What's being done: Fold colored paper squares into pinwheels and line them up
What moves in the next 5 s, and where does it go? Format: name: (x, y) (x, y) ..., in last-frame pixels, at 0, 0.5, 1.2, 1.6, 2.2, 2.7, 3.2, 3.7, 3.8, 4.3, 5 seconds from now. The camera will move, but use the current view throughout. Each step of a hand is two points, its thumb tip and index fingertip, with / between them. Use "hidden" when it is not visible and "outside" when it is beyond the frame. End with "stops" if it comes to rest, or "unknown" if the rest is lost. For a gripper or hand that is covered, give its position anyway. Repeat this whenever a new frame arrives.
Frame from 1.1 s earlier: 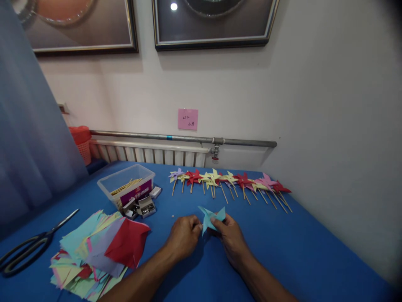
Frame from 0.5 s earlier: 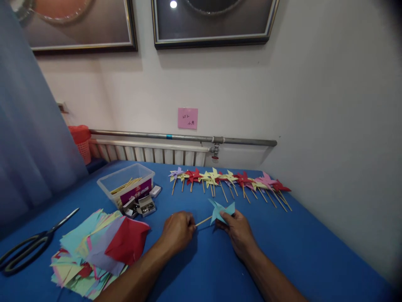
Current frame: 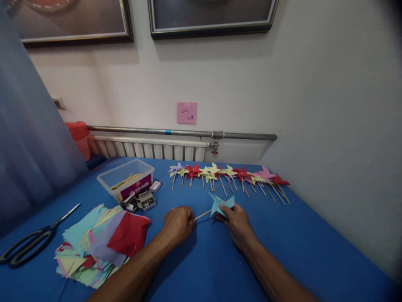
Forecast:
light blue paper pinwheel: (220, 205) (221, 206) (212, 189) (191, 166) (188, 166) stops
red paper square: (129, 233) (129, 233) (129, 233) (129, 233) (129, 233) (129, 233) (129, 233) (135, 233) (136, 234) (168, 215) (128, 218)
pink paper square: hidden hidden hidden hidden hidden hidden hidden hidden hidden (181, 230) (152, 227)
left hand: (191, 220)/(193, 223) (191, 221)/(193, 224) (196, 215)/(196, 218) (183, 183)/(184, 185) (188, 183)/(187, 185) (196, 221)/(197, 222) (183, 213)/(185, 214) (126, 225)/(122, 220) (124, 225)/(124, 217) (159, 202)/(153, 208) (117, 205)/(118, 208)
right hand: (217, 203)/(221, 203) (218, 202)/(220, 202) (203, 214)/(203, 222) stops

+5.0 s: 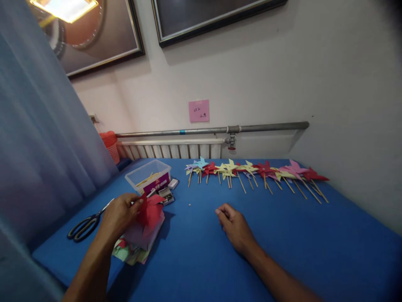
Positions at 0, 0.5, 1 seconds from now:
red paper square: (150, 211) (143, 200) (179, 179)
pink paper square: (164, 216) (146, 213) (146, 213)
left hand: (140, 200)/(142, 203) (134, 194)/(136, 199) (182, 184)/(182, 190)

